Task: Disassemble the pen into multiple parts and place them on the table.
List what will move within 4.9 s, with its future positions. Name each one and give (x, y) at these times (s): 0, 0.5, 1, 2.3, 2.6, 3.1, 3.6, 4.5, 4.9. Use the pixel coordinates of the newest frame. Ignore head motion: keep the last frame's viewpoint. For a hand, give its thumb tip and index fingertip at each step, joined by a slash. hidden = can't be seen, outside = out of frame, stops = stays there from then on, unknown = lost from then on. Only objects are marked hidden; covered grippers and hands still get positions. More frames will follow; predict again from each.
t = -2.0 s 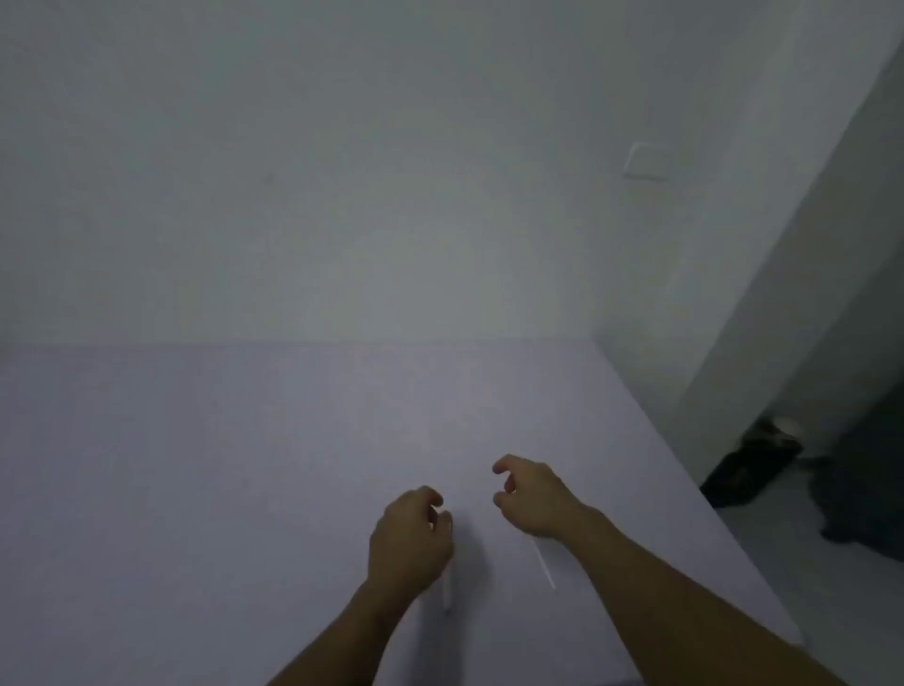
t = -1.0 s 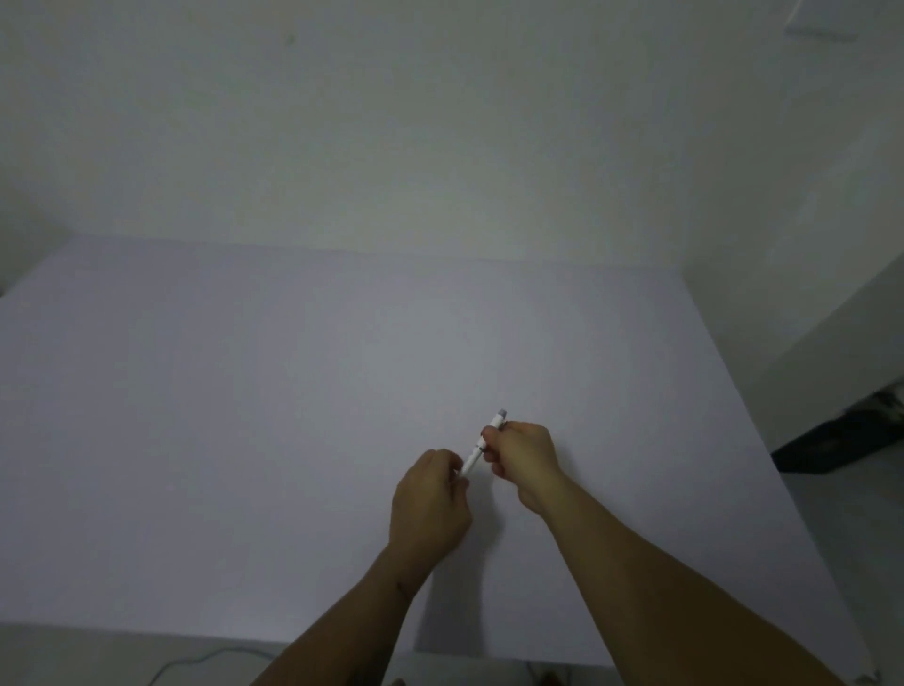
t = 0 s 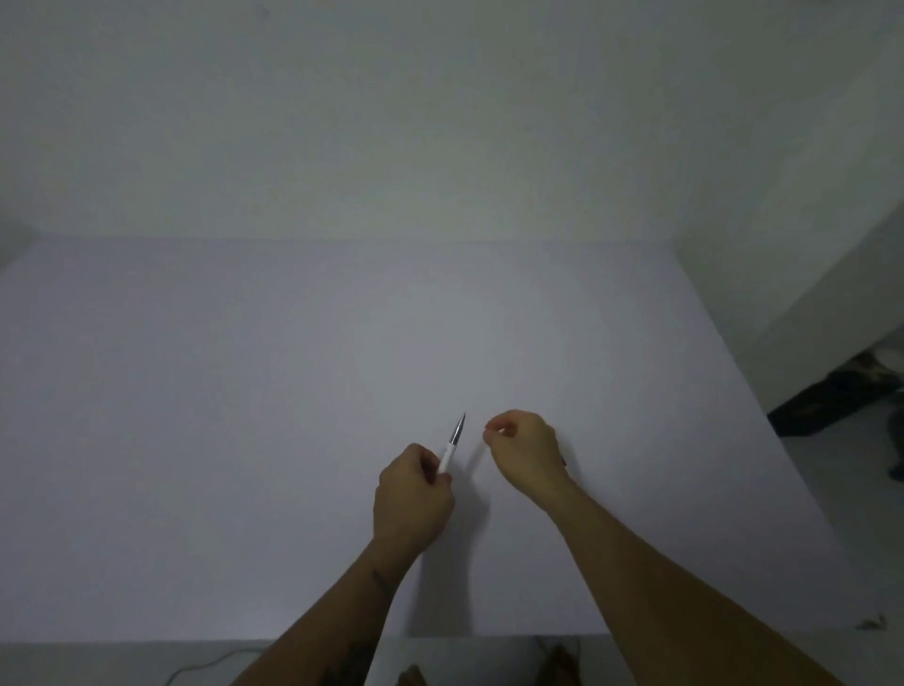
white pen barrel: (444, 463) (473, 460) (470, 463) (469, 468) (463, 469) (469, 474) (466, 475) (458, 479) (464, 472)
silver pen tip section: (458, 429) (499, 426) (502, 426) (504, 434) (500, 432) (505, 433) (499, 441) (495, 444) (512, 432)
left hand: (445, 475)/(439, 475) (461, 472)/(468, 470) (456, 468)/(465, 471) (455, 473)/(463, 474) (451, 473)/(457, 474) (456, 476)/(461, 476) (452, 479)/(458, 481) (444, 484)/(451, 486) (451, 474)/(458, 477)
right hand: (489, 430)/(487, 429) (494, 428)/(481, 425) (504, 432)/(484, 425) (490, 434)/(486, 435) (487, 442)/(476, 432) (489, 440)/(481, 434) (494, 441)/(483, 438) (486, 450)/(478, 451) (511, 441)/(495, 427)

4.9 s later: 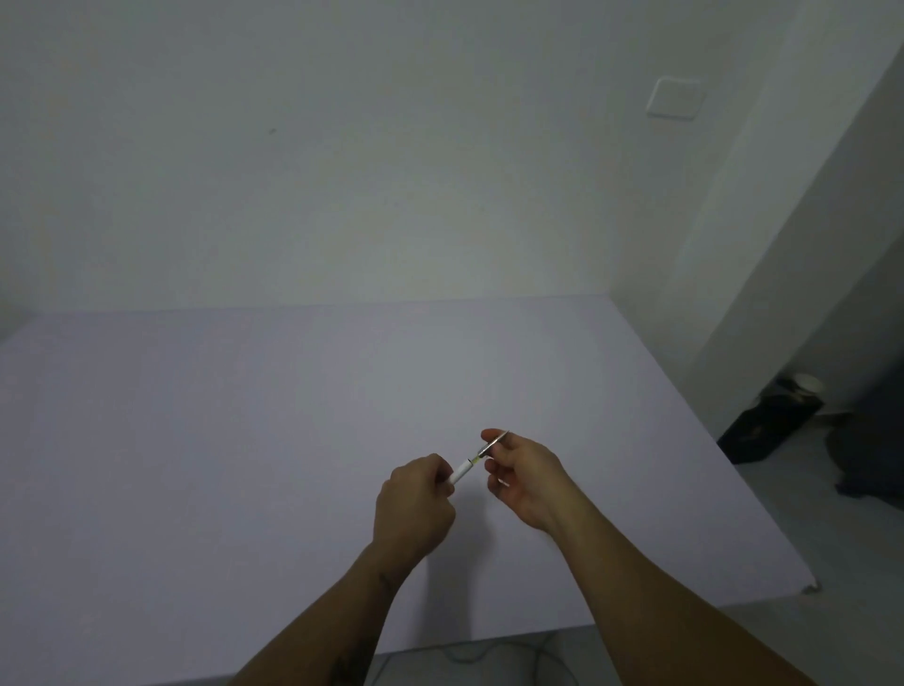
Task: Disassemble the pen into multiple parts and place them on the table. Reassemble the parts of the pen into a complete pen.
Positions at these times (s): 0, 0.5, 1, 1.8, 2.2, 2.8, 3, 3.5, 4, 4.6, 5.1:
white pen barrel: (456, 475) (461, 486) (464, 502) (498, 493) (500, 496) (486, 515) (475, 521) (466, 511) (477, 496) (473, 492) (464, 492)
silver pen tip section: (493, 443) (530, 442) (522, 480) (519, 489) (519, 489) (519, 489) (519, 489) hidden hidden (517, 481) (494, 432)
clear refill with dark ink: (477, 457) (502, 459) (492, 465) (556, 433) (572, 484) stops
white pen refill: hidden (556, 507) (556, 507) (556, 507) (556, 507) (545, 495) (527, 472) (489, 459) (484, 461) (475, 468) (470, 470)
left hand: (444, 485)/(451, 484) (447, 498)/(456, 498) (452, 514)/(457, 515) (490, 503)/(493, 502) (493, 502)/(496, 501) (477, 521)/(480, 520) (464, 525)/(469, 526) (461, 520)/(463, 517) (474, 508)/(473, 507) (472, 500)/(472, 496) (465, 502)/(462, 498)
right hand: (493, 450)/(479, 439) (534, 441)/(526, 437) (523, 489)/(526, 478) (553, 445)/(551, 450) (578, 499)/(587, 501) (550, 511)/(552, 505) (527, 479)/(532, 494) (487, 459)/(485, 465) (484, 469)/(484, 475) (514, 485)/(530, 484) (496, 433)/(491, 430)

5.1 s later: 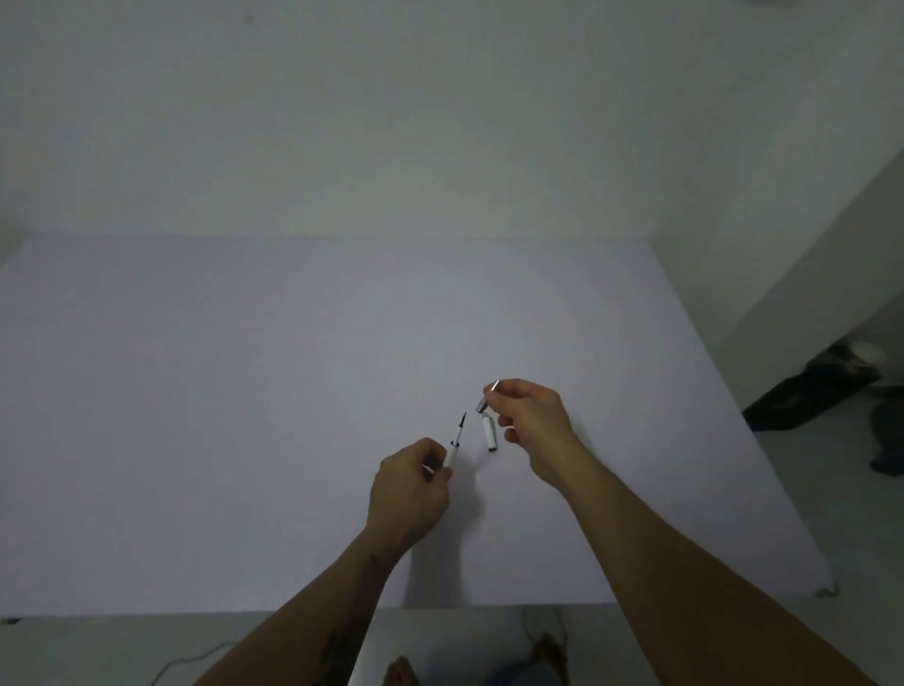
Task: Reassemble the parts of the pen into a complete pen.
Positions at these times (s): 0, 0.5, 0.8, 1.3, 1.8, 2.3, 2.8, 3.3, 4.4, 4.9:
white pen barrel: (449, 458) (431, 471) (429, 470) (427, 470) (418, 472) (423, 468) (433, 462) (438, 467) (423, 468) (416, 469)
silver pen tip section: (487, 397) (476, 405) (452, 433) (458, 447) (448, 454) (454, 452) (464, 451) (466, 458) (456, 456) (448, 458)
white pen refill: (458, 436) (448, 446) (441, 451) hidden hidden hidden hidden hidden hidden hidden
left hand: (449, 469)/(446, 465) (431, 481)/(427, 479) (428, 479)/(424, 477) (426, 477)/(421, 474) (415, 479)/(412, 476) (418, 475)/(415, 472) (426, 469)/(425, 467) (430, 474)/(430, 470) (415, 476)/(416, 471) (406, 475)/(408, 474)
right hand: (489, 399)/(483, 396) (481, 410)/(470, 400) (460, 438)/(446, 430) (450, 442)/(454, 453) (445, 441)/(460, 457) (447, 437)/(460, 445) (463, 437)/(474, 458) (461, 447)/(479, 460) (459, 471)/(455, 455) (443, 466)/(447, 467)

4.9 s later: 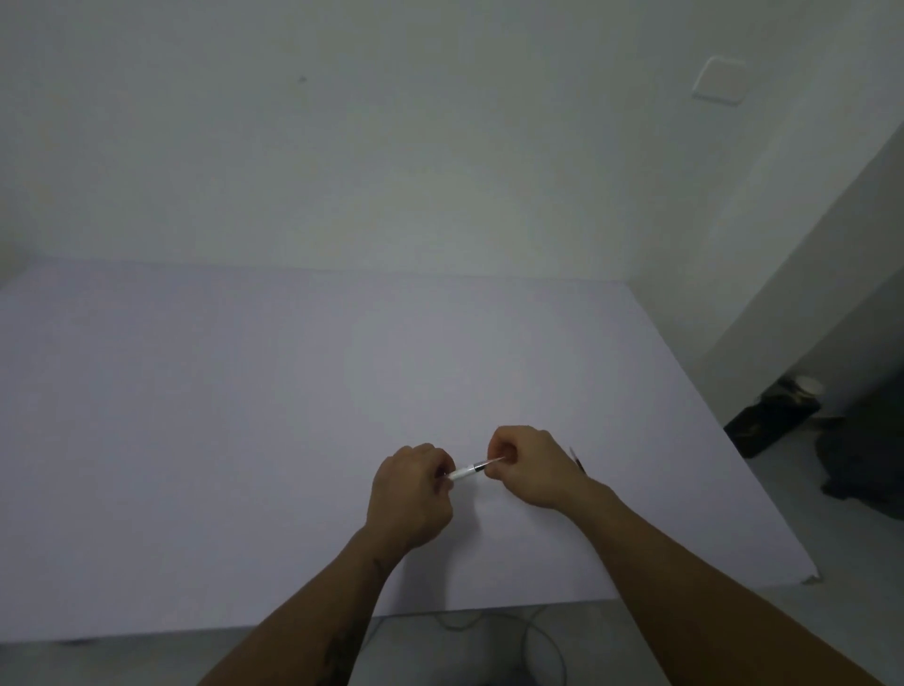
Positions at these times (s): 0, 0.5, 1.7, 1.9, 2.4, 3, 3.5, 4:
white pen barrel: (459, 474) (467, 468) (485, 436) (488, 440) (457, 462) (467, 451) (480, 445) (496, 430)
white pen cap with clip: (513, 441) (513, 441) (513, 441) (513, 441) (508, 431) (510, 411) (518, 405) (516, 404)
silver pen tip section: (489, 463) (491, 461) (507, 433) (508, 437) (475, 448) (485, 435) (499, 428) hidden
left hand: (449, 480)/(452, 478) (455, 473)/(460, 472) (471, 437)/(479, 436) (473, 439)/(480, 439) (445, 467)/(451, 469) (460, 460)/(461, 457) (475, 452)/(475, 448) (492, 436)/(492, 432)
right hand: (487, 468)/(492, 468) (492, 456)/(500, 469) (507, 434)/(515, 434) (508, 438)/(515, 442) (503, 435)/(514, 433) (517, 410)/(513, 401) (525, 403)/(523, 394) (521, 407)/(514, 406)

